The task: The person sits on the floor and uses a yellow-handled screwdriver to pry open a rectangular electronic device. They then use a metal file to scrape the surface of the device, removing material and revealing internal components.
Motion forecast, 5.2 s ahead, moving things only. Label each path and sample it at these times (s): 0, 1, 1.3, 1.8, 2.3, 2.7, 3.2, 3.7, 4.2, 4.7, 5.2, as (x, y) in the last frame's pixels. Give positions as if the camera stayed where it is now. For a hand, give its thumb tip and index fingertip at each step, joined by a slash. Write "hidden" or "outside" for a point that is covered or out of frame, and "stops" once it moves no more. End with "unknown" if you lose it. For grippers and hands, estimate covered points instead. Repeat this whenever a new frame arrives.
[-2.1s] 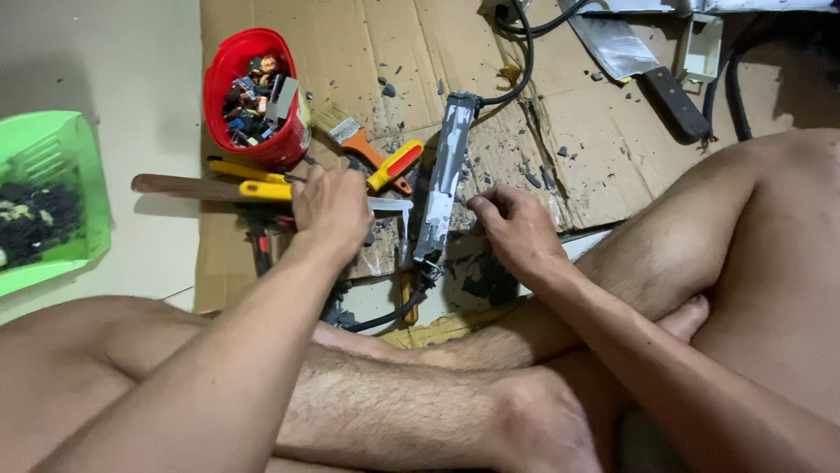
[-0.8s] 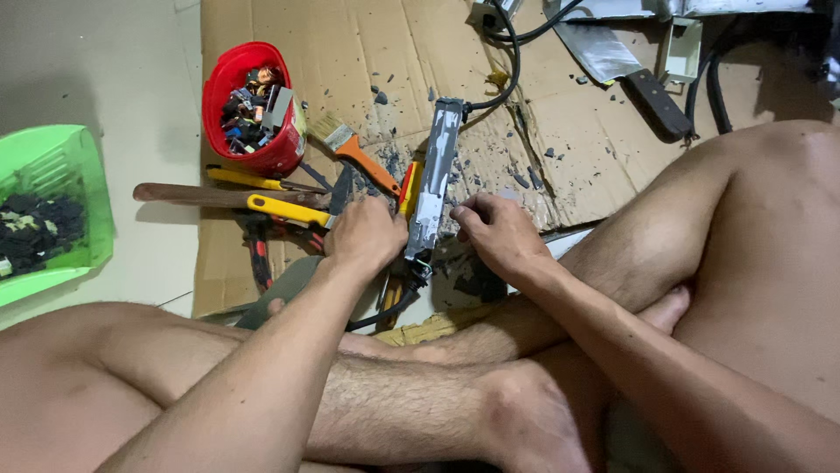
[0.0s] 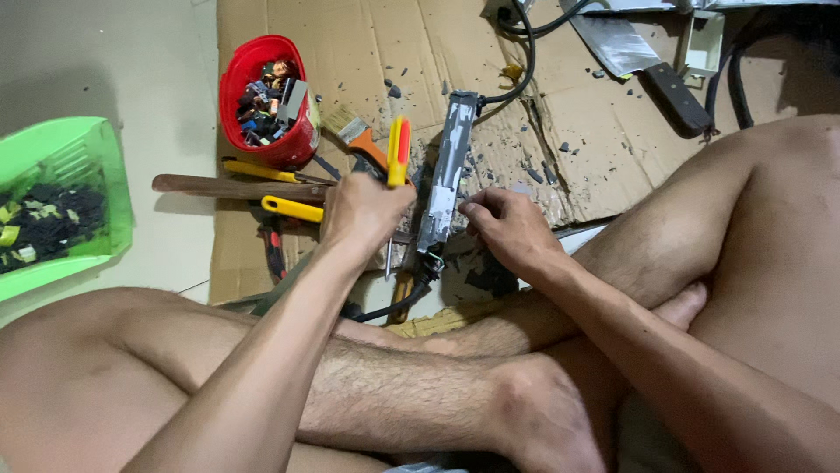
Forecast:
yellow and red screwdriver: (396, 177) (416, 130) (422, 129) (462, 143) (464, 145) (468, 129) (476, 140) (466, 144) (478, 141) (468, 145) (478, 148)
grey rectangular electronic device with cables: (448, 177) (453, 171) (453, 168) hidden hidden hidden hidden hidden hidden hidden (455, 157)
left hand: (409, 209)/(396, 212) (433, 159)/(425, 163) (449, 167)/(440, 172) (462, 178)/(455, 166) (463, 170)/(464, 146) (472, 150)/(470, 124) (492, 158)/(480, 114) (505, 156)/(467, 133) (508, 160)/(467, 135) (494, 163)/(461, 133) (487, 175)/(471, 146)
right hand: (474, 205)/(462, 207) (466, 214)/(454, 210) (461, 214)/(451, 206) (463, 212)/(456, 215) (451, 202)/(457, 217) (454, 205)/(455, 216) (463, 211)/(460, 223) (454, 208)/(447, 213) (461, 214)/(459, 222) (457, 218)/(454, 224) (464, 216)/(454, 219)

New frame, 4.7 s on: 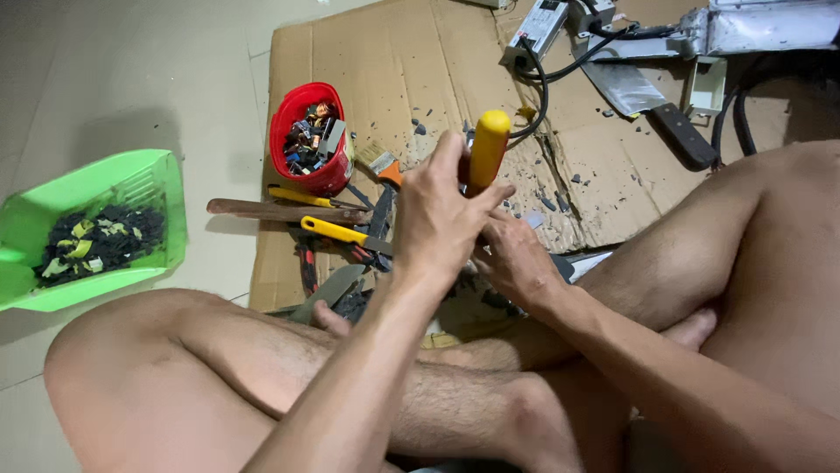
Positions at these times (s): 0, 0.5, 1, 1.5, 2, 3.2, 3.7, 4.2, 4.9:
yellow and red screwdriver: (482, 173) (490, 176) (493, 181) (488, 175) (490, 185) (496, 175) (456, 174) (470, 184) (464, 175)
grey rectangular electronic device with cables: hidden (472, 186) (474, 188) (470, 191) (476, 153) (472, 174) (474, 181) stops
left hand: (503, 188)/(475, 163) (497, 198)/(484, 174) (506, 203)/(490, 183) (493, 199)/(487, 182) (503, 204)/(497, 183) (483, 212)/(489, 204) (470, 202)/(461, 199) (471, 216)/(465, 218) (475, 212)/(459, 216)
right hand: (473, 240)/(471, 246) (480, 239)/(471, 242) (479, 246)/(476, 247) (478, 239)/(472, 243) (480, 245)/(478, 251) (481, 240)/(469, 227) (463, 241)/(469, 241) stops

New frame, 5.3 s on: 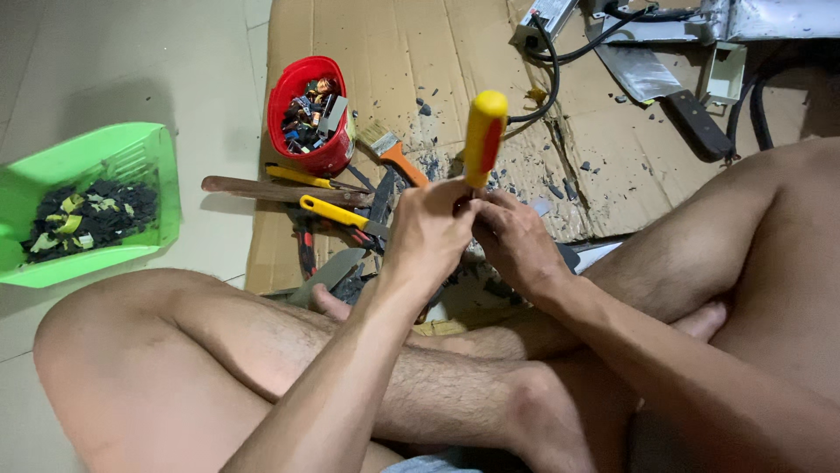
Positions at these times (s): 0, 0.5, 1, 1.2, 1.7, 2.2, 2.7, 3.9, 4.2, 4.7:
yellow and red screwdriver: (479, 164) (440, 163) (484, 149) (500, 155) (459, 163) (410, 151) (365, 158) (331, 160) (366, 274) (365, 284)
grey rectangular electronic device with cables: (481, 169) (473, 181) (478, 185) (475, 165) (478, 173) (472, 185) stops
left hand: (473, 201)/(477, 201) (474, 195)/(457, 203) (472, 195)/(478, 187) (476, 197)/(481, 188) (473, 189)/(469, 192) (437, 170)/(430, 179) (415, 210)/(415, 218) (392, 217)/(401, 209) (395, 230)/(409, 220) (396, 242)/(399, 240)
right hand: (473, 224)/(471, 222) (481, 229)/(475, 208) (474, 223)/(474, 221) (476, 221)/(479, 226) (478, 225)/(479, 224) (474, 221)/(474, 219) (477, 190)/(462, 192) (491, 183)/(507, 185) (455, 196)/(478, 195) (455, 218)/(483, 204)

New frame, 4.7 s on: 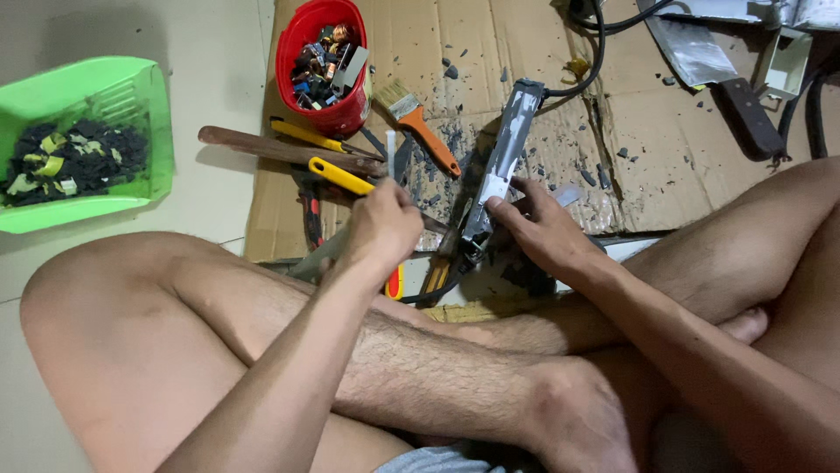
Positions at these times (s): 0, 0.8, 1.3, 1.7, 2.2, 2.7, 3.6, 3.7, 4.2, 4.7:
yellow and red screwdriver: (394, 269) (462, 212) stops
yellow-handled knife: (371, 191) (382, 206) (431, 285) (374, 196) (366, 170) stops
metal file: hidden hidden hidden hidden hidden (445, 236) (463, 228) (465, 220) stops
left hand: (416, 218)/(418, 216) (376, 217)/(379, 211) (463, 228)/(464, 241) (379, 215)/(382, 193) (447, 265)/(444, 242) (442, 250)/(440, 238) (449, 249)/(453, 233) (451, 251)/(456, 228) (454, 250)/(462, 227) (466, 252)/(471, 215)
right hand: (486, 198)/(512, 184) (494, 186)/(499, 189) (516, 161)/(512, 171) (488, 177)/(505, 174) (493, 174)/(504, 175) (496, 177)/(504, 175) (488, 149)/(506, 156) (490, 149)/(501, 162) (490, 154)/(509, 157) (489, 156)/(506, 163)

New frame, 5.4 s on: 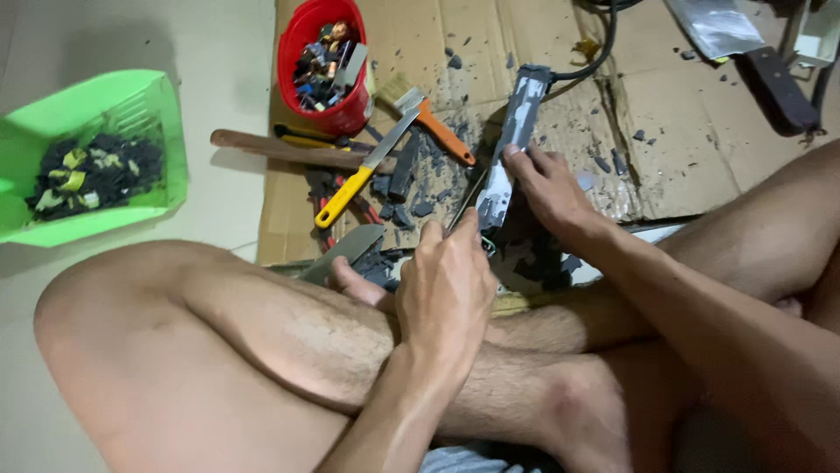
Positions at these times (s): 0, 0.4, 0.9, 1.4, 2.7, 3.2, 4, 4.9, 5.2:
metal file: (472, 214) (474, 215) hidden hidden hidden hidden (465, 236) (467, 249) (467, 248)
left hand: (466, 247)/(472, 217) (466, 245)/(473, 217) (471, 242)/(474, 211) (472, 248)/(476, 209) (475, 225)/(479, 202) (472, 227)/(476, 193) (467, 247)/(462, 224) (457, 269)/(461, 256) (456, 266)/(459, 255)
right hand: (499, 145)/(522, 148) (497, 144)/(518, 144) (496, 145)/(520, 144) (499, 144)/(526, 148) (496, 142)/(520, 143) (495, 144)/(513, 149) (489, 137)/(516, 145) (469, 160)/(515, 145) (477, 160)/(523, 145)

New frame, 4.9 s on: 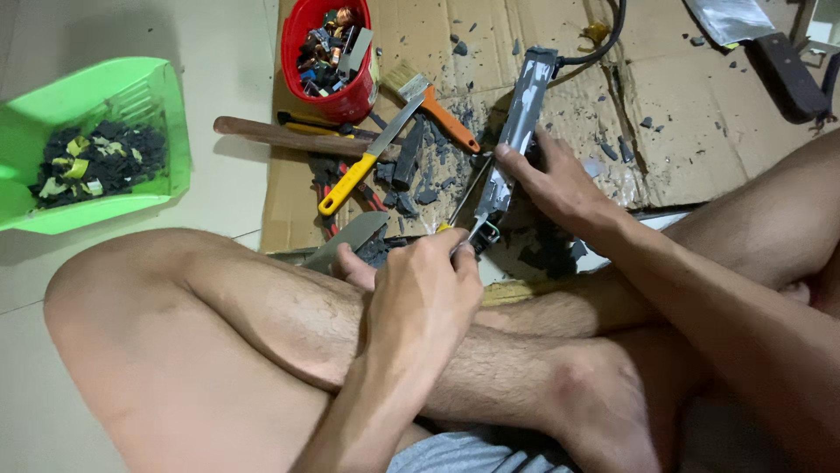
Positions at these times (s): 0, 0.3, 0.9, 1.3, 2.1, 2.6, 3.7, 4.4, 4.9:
metal file: (472, 231) (473, 230) (481, 221) (485, 214) (485, 219) (486, 218) (487, 205) (490, 220) (489, 199)
left hand: (463, 251)/(467, 240) (462, 247)/(465, 239) (462, 243)/(467, 222) (483, 254)/(491, 229) (497, 258)/(484, 223) (486, 248)/(483, 218) (487, 231)/(490, 208) (487, 250)/(488, 219) (476, 228)/(484, 204)
right hand: (475, 142)/(521, 130) (483, 142)/(529, 130) (511, 141)/(532, 134) (507, 131)/(531, 130) (519, 134)/(527, 128) (519, 132)/(534, 124) (506, 133)/(533, 127) (517, 134)/(516, 134) (510, 129)/(533, 125)

